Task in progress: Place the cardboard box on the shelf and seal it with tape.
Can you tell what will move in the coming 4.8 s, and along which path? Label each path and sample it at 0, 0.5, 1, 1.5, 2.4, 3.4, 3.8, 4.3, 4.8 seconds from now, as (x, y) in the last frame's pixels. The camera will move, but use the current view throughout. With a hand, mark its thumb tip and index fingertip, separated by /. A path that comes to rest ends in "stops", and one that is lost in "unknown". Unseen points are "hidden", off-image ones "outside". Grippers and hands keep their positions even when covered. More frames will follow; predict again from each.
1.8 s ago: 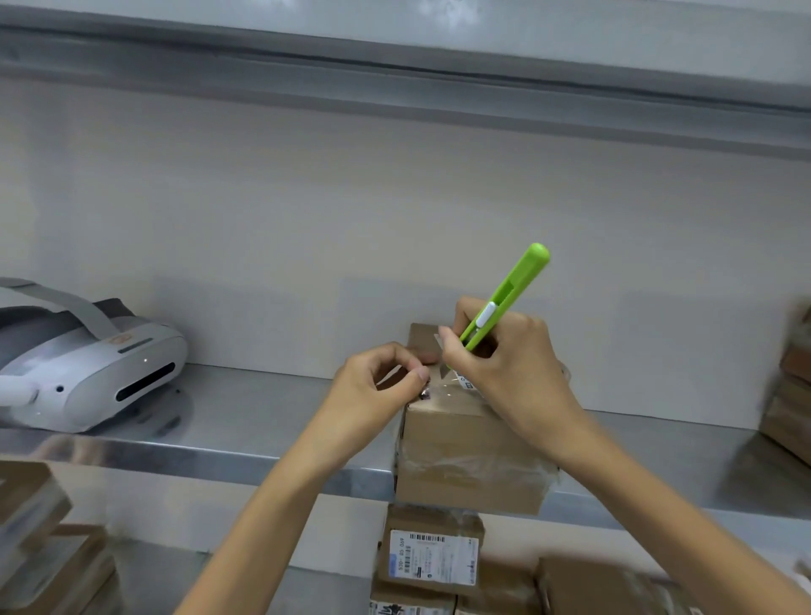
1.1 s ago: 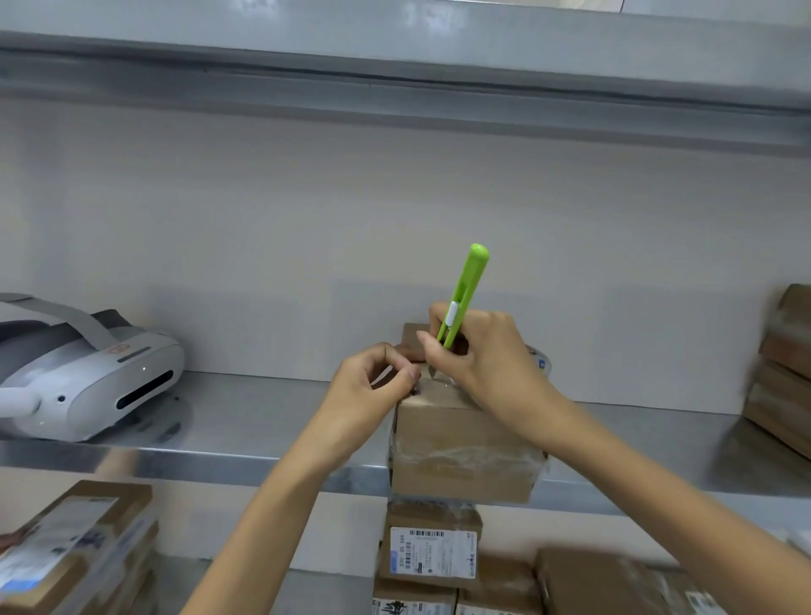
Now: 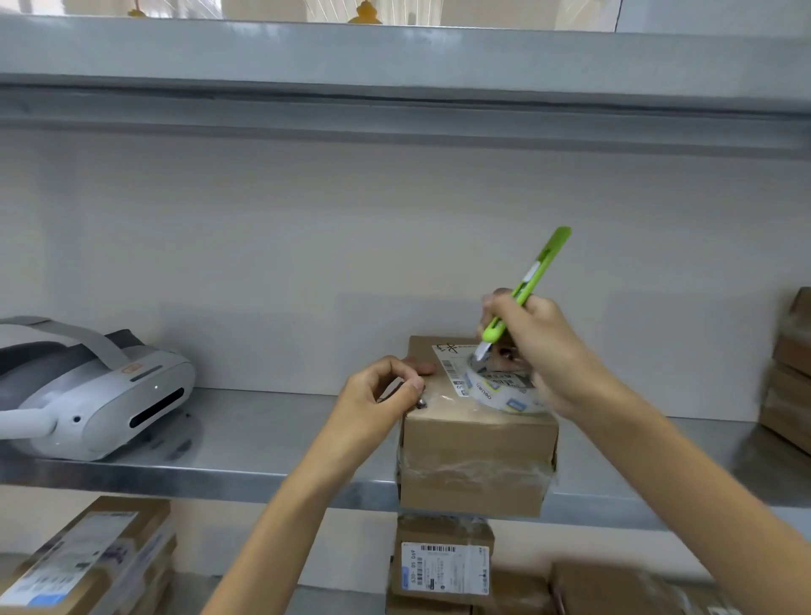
green utility knife: (526, 287) (566, 420) (582, 432) (609, 453) stops
roll of clear tape: (507, 385) (507, 385) (490, 378) (478, 379) (546, 380) (627, 354) (645, 342) (618, 350) (623, 428)
left hand: (418, 380)/(421, 391) (437, 381)/(437, 390) (437, 384)/(439, 391) (439, 387)/(440, 392) (453, 376)/(454, 370) (546, 330)/(558, 334) (526, 368)/(511, 332) (565, 350)/(547, 357) (422, 361)/(442, 344)
right hand: (483, 302)/(491, 323) (568, 433)/(580, 428) (448, 389)/(447, 355) (440, 390)/(442, 386) (510, 375)/(520, 380) (590, 383)/(593, 289) (585, 377)/(580, 349) (570, 353)/(580, 352) (587, 418)/(597, 411)

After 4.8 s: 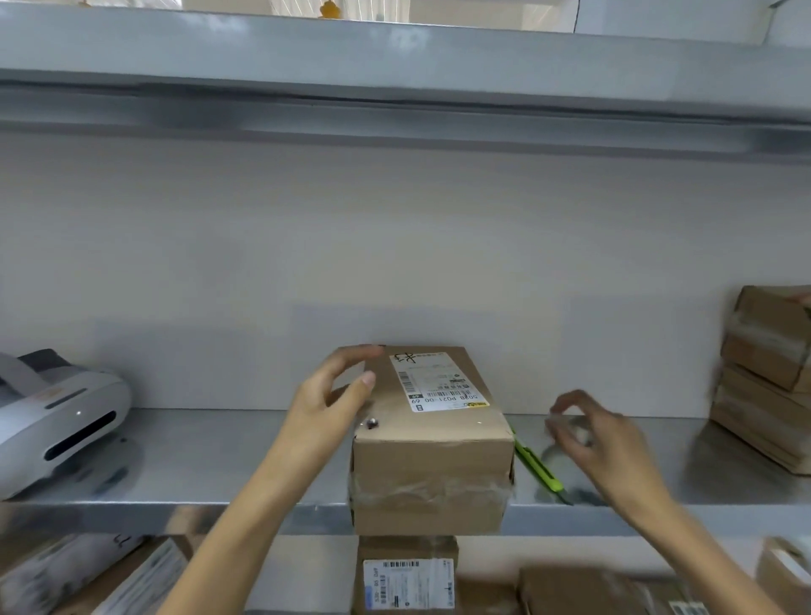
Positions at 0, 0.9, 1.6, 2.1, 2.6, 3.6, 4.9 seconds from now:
roll of clear tape: (577, 434) (578, 453) stops
cardboard box with scribbled white label: (431, 440) (426, 432) (474, 421) (473, 432) (446, 430) (466, 425) (428, 446)
left hand: (368, 375)/(388, 357) (362, 395)/(379, 366) (415, 368)/(432, 338) (423, 392)/(445, 366) (331, 408)/(335, 365) (403, 389)/(415, 397) (349, 435)/(353, 402)
right hand: (543, 424)/(553, 416) (463, 457)/(471, 378) (476, 411)/(444, 376) (481, 422)/(501, 388) (368, 507)/(354, 430) (477, 404)/(490, 354) (413, 455)/(406, 419)

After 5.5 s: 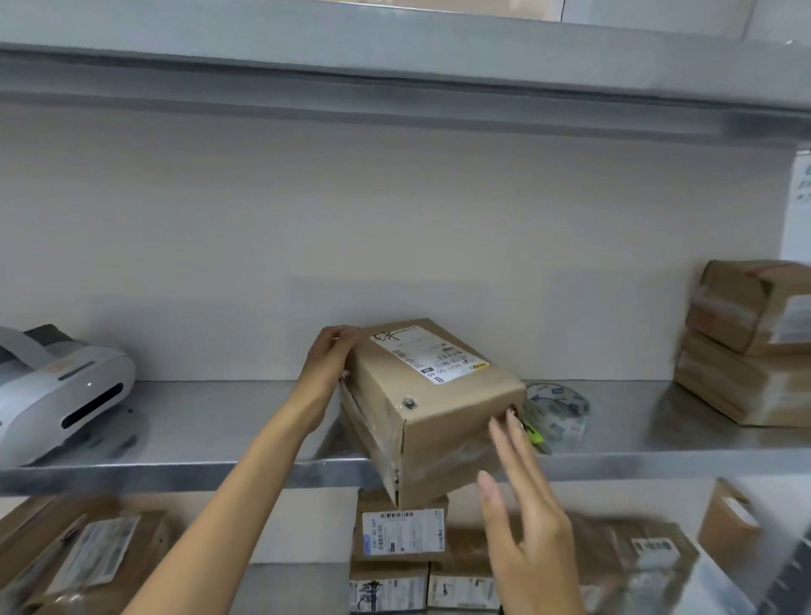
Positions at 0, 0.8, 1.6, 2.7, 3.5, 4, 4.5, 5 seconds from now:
cardboard box with scribbled white label: (428, 406) (612, 565) (609, 568) (522, 517) (571, 522) stops
left hand: (355, 331)/(359, 330) (472, 519)/(487, 513) (558, 596)/(537, 552) (470, 545)/(470, 501) (520, 562)/(519, 513) (533, 545)/(508, 501) (534, 550)/(520, 508) (529, 552)/(521, 494)
right hand: (479, 460)/(486, 411) outside (715, 555)/(724, 543) (579, 498)/(588, 493) (638, 507)/(638, 507) (642, 507)/(641, 501) (645, 514)/(635, 507) (635, 495)/(629, 501)

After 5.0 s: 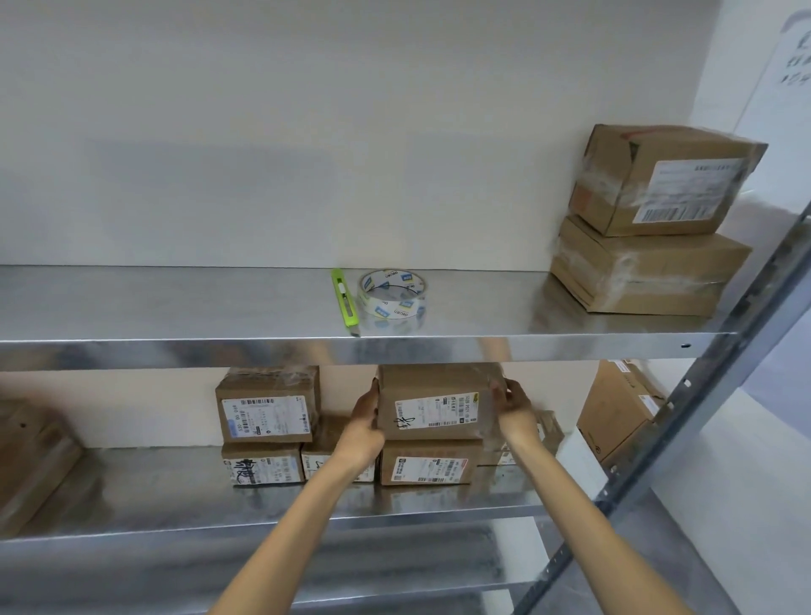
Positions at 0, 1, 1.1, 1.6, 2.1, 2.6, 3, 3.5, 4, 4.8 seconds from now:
cardboard box with red print: (663, 180) (663, 180) (663, 180) (663, 180) (663, 180) (678, 133) (424, 111) (212, 263) (229, 265) (223, 262)
left hand: (383, 431)/(386, 381) (385, 411)/(366, 377) (383, 409)/(365, 377) (391, 392)/(385, 392) (638, 127)/(654, 89) (663, 143)/(697, 93) (367, 58)/(372, 49) (113, 192)/(120, 227) (146, 204)/(173, 197) (149, 207)/(175, 219)
right hand: (495, 381)/(495, 388) (507, 379)/(506, 378) (512, 379)/(512, 378) (520, 372)/(510, 370) outside/(808, 115) (753, 135)/(782, 100) (492, 106)/(513, 82) (244, 204)/(273, 218) (273, 209)/(247, 230) (276, 210)/(250, 223)

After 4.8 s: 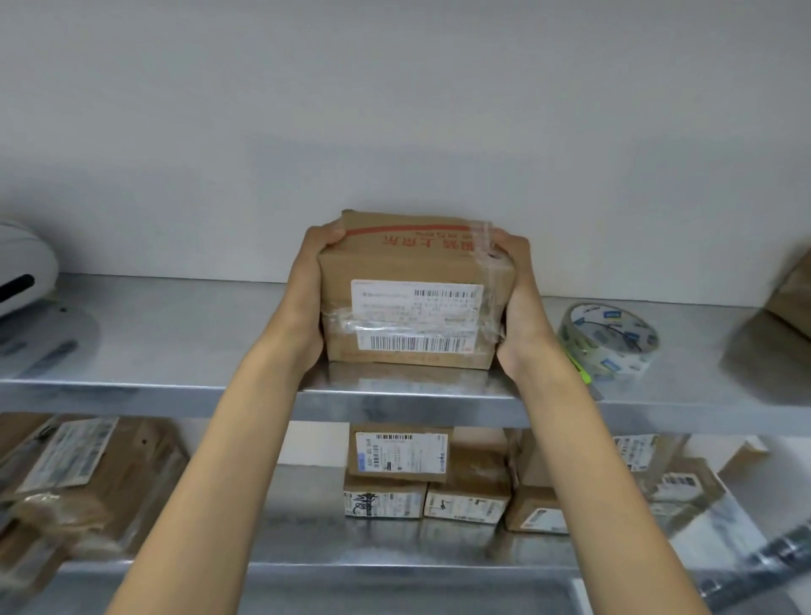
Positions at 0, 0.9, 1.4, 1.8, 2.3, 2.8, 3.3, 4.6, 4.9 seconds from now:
roll of clear tape: (608, 342) (608, 342) (608, 342) (608, 342) (609, 345) (649, 289) (565, 273) (523, 319) (538, 351)
cardboard box with red print: (414, 292) (417, 283) (406, 286) (426, 285) (436, 283) stops
left hand: (346, 225)/(373, 240) (345, 230)/(360, 201) (341, 313)/(335, 220) (356, 306)/(360, 214) (369, 277)/(348, 181) (382, 259)/(410, 193) (529, 269)/(528, 238) (488, 135)/(507, 133) (492, 144)/(505, 145)
right hand: (488, 232)/(449, 245) (498, 220)/(463, 222) (466, 309)/(466, 243) (615, 360)/(599, 328) (592, 355)/(568, 326) (618, 287)/(604, 288) (519, 253)/(517, 257) (522, 324)/(467, 362) (548, 311)/(490, 363)

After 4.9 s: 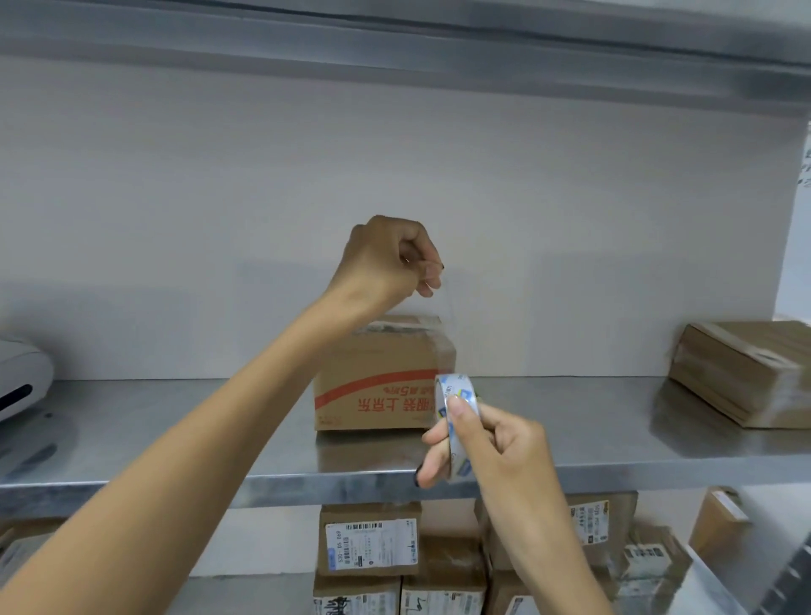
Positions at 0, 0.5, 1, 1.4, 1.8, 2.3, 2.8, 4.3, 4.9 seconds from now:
roll of clear tape: (457, 424) (453, 416) (456, 415) (461, 415) (474, 422) (473, 424) (473, 421) (395, 291) (473, 320)
cardboard box with red print: (384, 374) (384, 374) (384, 374) (384, 374) (392, 379) (393, 379) (393, 382) (324, 404) (340, 411)
left hand: (420, 269)/(429, 270) (424, 301)/(429, 298) (420, 314)/(436, 304) (424, 316)/(435, 309) (413, 315)/(426, 311) (416, 310)/(425, 315) (458, 359)/(451, 320) (365, 324)/(345, 282) (352, 339)/(363, 318)
right hand: (456, 392)/(423, 436) (447, 370)/(423, 416) (444, 367)/(423, 414) (448, 366)/(425, 406) (460, 373)/(434, 412) (468, 372)/(440, 414) (476, 370)/(445, 420) (377, 236)/(379, 272) (420, 300)/(457, 306)

